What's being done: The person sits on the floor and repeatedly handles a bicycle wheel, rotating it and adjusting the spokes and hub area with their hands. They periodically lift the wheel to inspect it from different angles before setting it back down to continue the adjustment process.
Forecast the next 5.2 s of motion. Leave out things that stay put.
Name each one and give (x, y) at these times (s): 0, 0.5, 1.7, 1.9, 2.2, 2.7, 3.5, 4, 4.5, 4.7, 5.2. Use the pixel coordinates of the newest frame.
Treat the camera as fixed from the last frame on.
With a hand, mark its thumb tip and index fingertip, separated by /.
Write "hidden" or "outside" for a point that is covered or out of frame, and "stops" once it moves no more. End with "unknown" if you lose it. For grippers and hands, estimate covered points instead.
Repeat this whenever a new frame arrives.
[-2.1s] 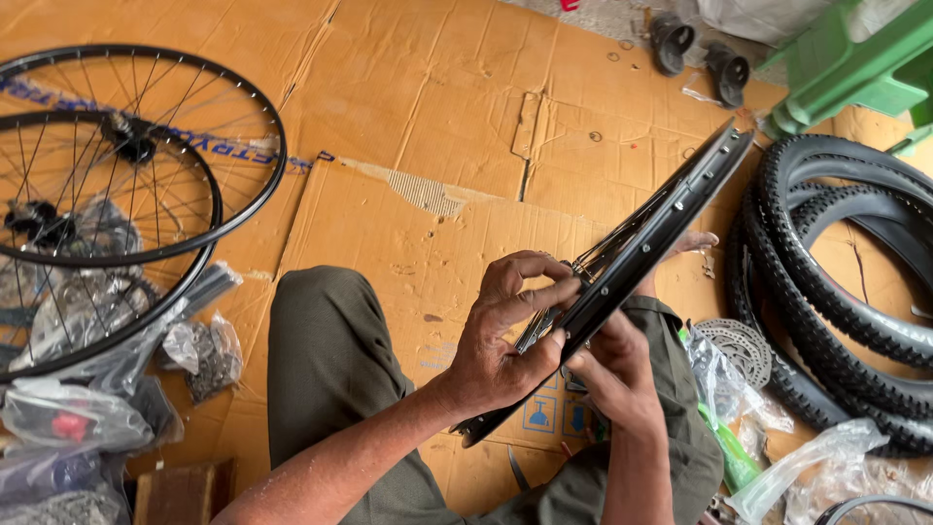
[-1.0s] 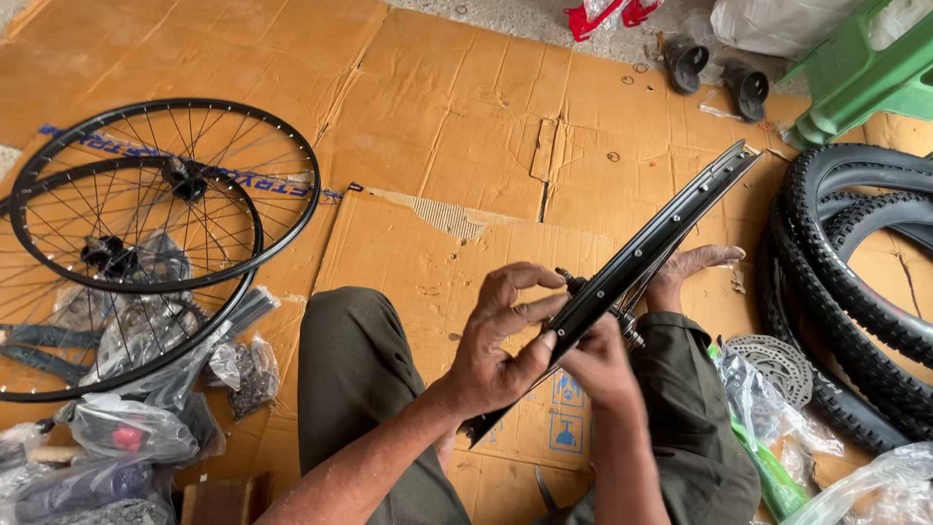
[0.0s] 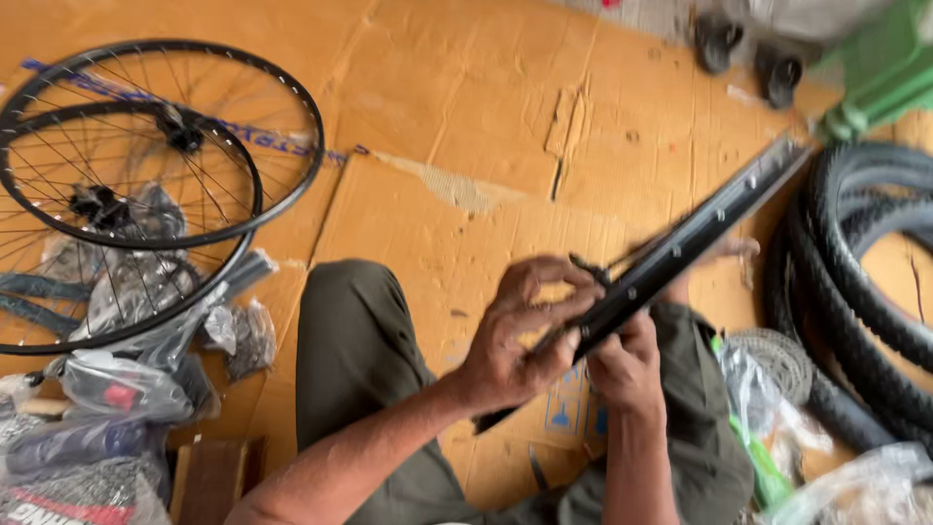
black spoked bicycle wheel: (636, 284) (632, 286) (630, 285) (634, 282) (635, 281) (641, 282) (633, 288) (621, 286) stops
left hand: (576, 334)/(595, 299) (576, 334)/(593, 300) (574, 344)/(600, 302) (577, 349)/(602, 306) (578, 350)/(598, 313) (579, 355)/(600, 314) (575, 327)/(587, 298) (573, 328)/(589, 289) (570, 326)/(590, 290) (569, 320)/(586, 285) (567, 330)/(588, 290)
right hand: (593, 325)/(592, 304) (562, 328)/(577, 296) (567, 333)/(576, 321) (607, 376)/(609, 358) (578, 357)/(585, 337) (571, 348)/(597, 321) (584, 347)/(615, 330) (563, 319)/(570, 292) (560, 304)/(564, 301) (570, 334)/(581, 302) (556, 328)/(562, 313)

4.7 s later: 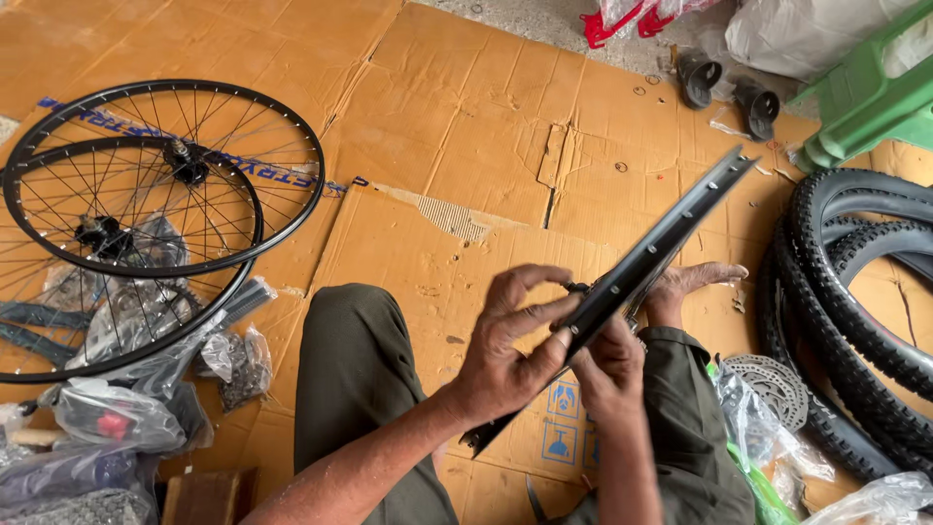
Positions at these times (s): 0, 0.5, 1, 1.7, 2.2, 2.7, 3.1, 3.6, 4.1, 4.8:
black spoked bicycle wheel: (609, 298) (615, 300) (621, 296) (635, 300) (619, 320) (614, 313) (612, 310) (621, 299) (632, 307) (611, 308)
round silver spoke wrench: hidden hidden hidden (613, 345) (595, 365) (599, 376) hidden hidden hidden hidden
left hand: (568, 333)/(583, 299) (566, 343)/(585, 304) (577, 342)/(576, 311) (576, 355)/(582, 318) (574, 355)/(588, 316) (564, 360)/(585, 315) (568, 365)/(590, 320) (578, 361)/(594, 318) (576, 365)/(574, 327) (563, 344)/(582, 308)
right hand: (569, 349)/(579, 318) (556, 344)/(561, 330) (586, 352)/(589, 331) (588, 324)/(607, 319) (578, 371)/(597, 346) (582, 402)/(597, 363) (597, 386)/(611, 380) (589, 355)/(617, 324) (600, 337)/(615, 354) (557, 350)/(568, 315)

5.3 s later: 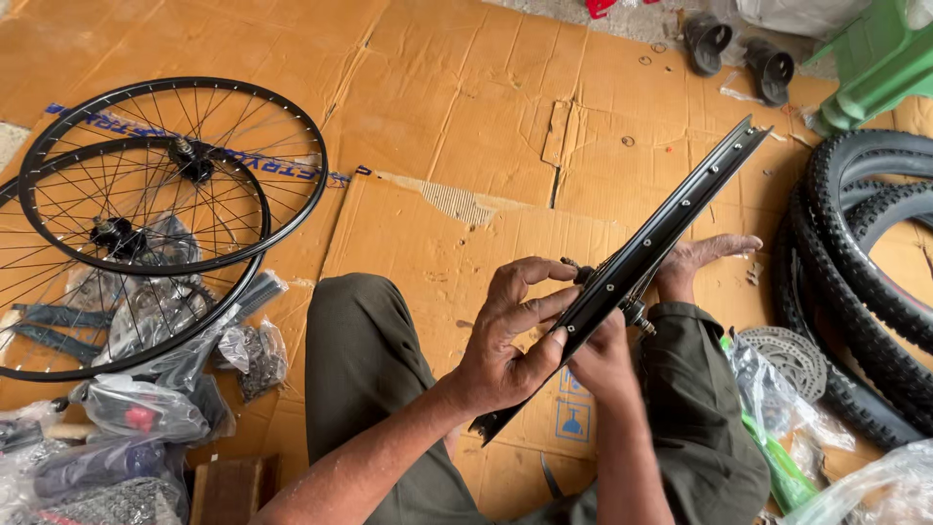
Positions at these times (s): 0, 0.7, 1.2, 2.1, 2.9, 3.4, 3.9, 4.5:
black spoked bicycle wheel: (617, 280) (619, 277) (625, 278) (640, 283) (630, 291) (635, 283) (630, 282) (646, 285)
left hand: (562, 334)/(581, 294) (563, 335)/(585, 295) (561, 338)/(585, 300) (564, 333)/(576, 303) (573, 351)/(592, 309) (578, 352)/(599, 311) (575, 351)/(595, 313) (594, 350)/(594, 294)
right hand: (547, 323)/(556, 304) (546, 329)/(564, 305) (546, 324)/(558, 315) (582, 349)/(621, 330) (574, 353)/(598, 325) (617, 361)/(596, 333) (599, 359)/(597, 343) (564, 343)/(575, 326)

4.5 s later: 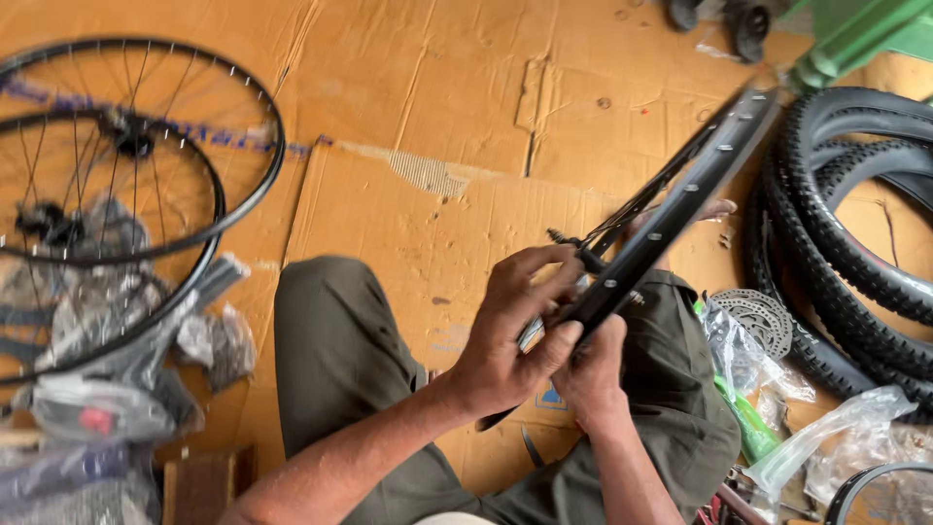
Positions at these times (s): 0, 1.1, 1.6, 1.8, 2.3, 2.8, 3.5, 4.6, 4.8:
black spoked bicycle wheel: (624, 257) (591, 266) stops
left hand: (574, 331)/(573, 272) (538, 324)/(563, 276) (535, 321)/(548, 287) (537, 325)/(552, 288) (535, 318)/(546, 287) (542, 323)/(559, 281) (538, 314)/(542, 287) (538, 322)/(552, 303) (529, 321)/(540, 280)
right hand: (543, 319)/(553, 301) (568, 294)/(550, 291) (555, 303)/(554, 298) (528, 295)/(532, 284) (543, 335)/(562, 306) (551, 318)/(559, 286) (546, 337)/(538, 289) (539, 319)/(533, 279) (529, 315)/(526, 286)

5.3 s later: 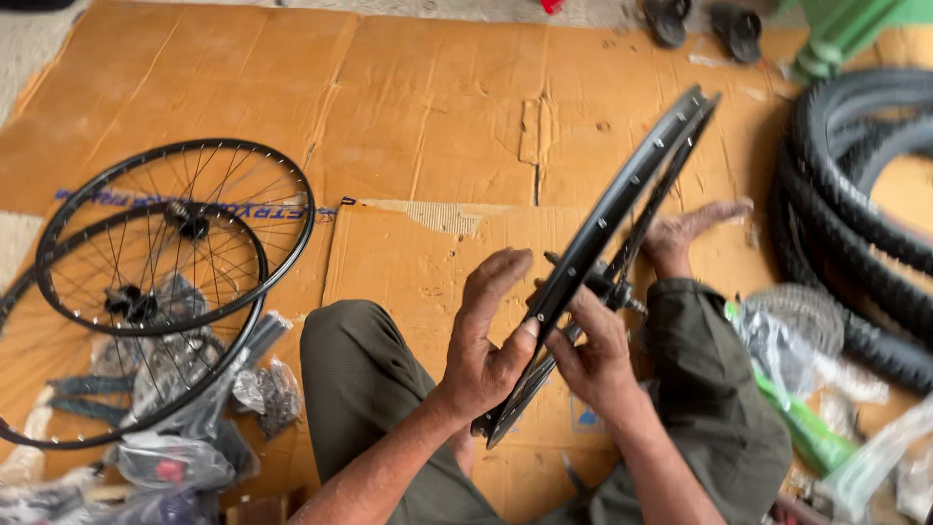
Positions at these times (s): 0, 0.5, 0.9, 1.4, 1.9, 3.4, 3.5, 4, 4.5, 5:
black spoked bicycle wheel: (598, 271) (663, 266) (666, 278) (678, 282) (641, 275) (601, 279) (596, 275) (575, 277) (606, 266) (625, 286)
round silver spoke wrench: hidden (588, 305) (571, 320) (587, 319) (556, 322) hidden hidden hidden hidden (598, 328)
left hand: (531, 323)/(528, 262) (537, 340)/(553, 314) (540, 322)/(553, 291) (544, 323)/(555, 285) (560, 331)/(574, 290) (570, 338)/(574, 301) (556, 332)/(562, 299) (550, 335)/(557, 297) (553, 327)/(538, 278) (535, 332)/(537, 297)
right hand: (546, 330)/(548, 297) (582, 310)/(587, 293) (576, 325)/(578, 302) (580, 359)/(605, 328) (548, 331)/(556, 289) (569, 319)/(579, 304) (590, 346)/(588, 311) (569, 342)/(594, 339) (550, 320)/(554, 291) (585, 335)/(601, 324)

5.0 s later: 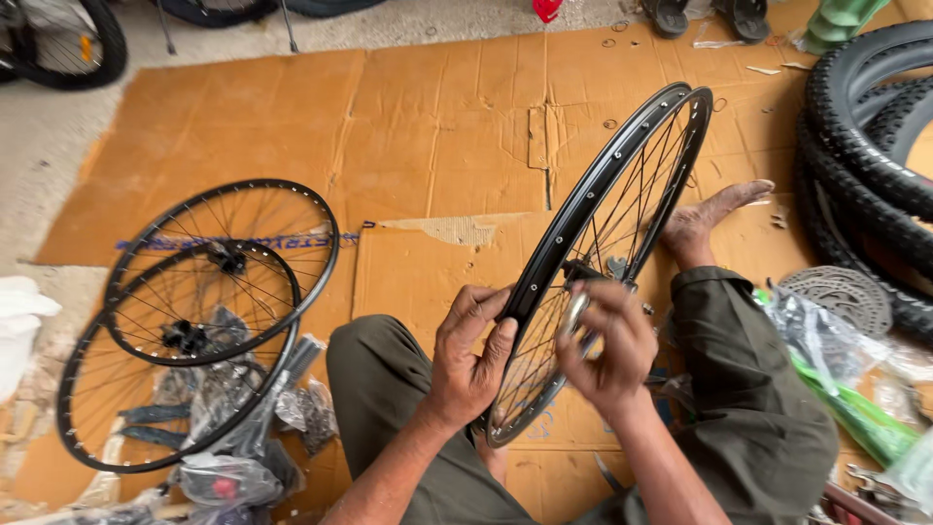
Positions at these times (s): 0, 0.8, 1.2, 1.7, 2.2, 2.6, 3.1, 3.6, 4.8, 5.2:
black spoked bicycle wheel: (595, 268) (606, 269) (591, 265) (572, 262) (579, 254) (583, 262) (574, 257) (581, 253) (604, 267) (624, 267)
round silver spoke wrench: (576, 312) (513, 330) hidden hidden hidden hidden hidden hidden hidden hidden
left hand: (515, 322)/(514, 289) (493, 325)/(504, 288) (507, 332)/(513, 295) (513, 325)/(521, 288) (523, 324)/(511, 297) (526, 329)/(521, 285) (518, 322)/(513, 296) (516, 323)/(529, 287) (520, 328)/(515, 300) (526, 338)/(535, 307)
right hand: (565, 320)/(577, 308) (516, 335)/(498, 319) (533, 361)/(520, 316) (533, 333)/(528, 284) (529, 322)/(545, 297) (536, 324)/(535, 306) (536, 336)/(555, 316) (562, 349)/(544, 312) (516, 337)/(507, 324) (513, 344)/(513, 313)

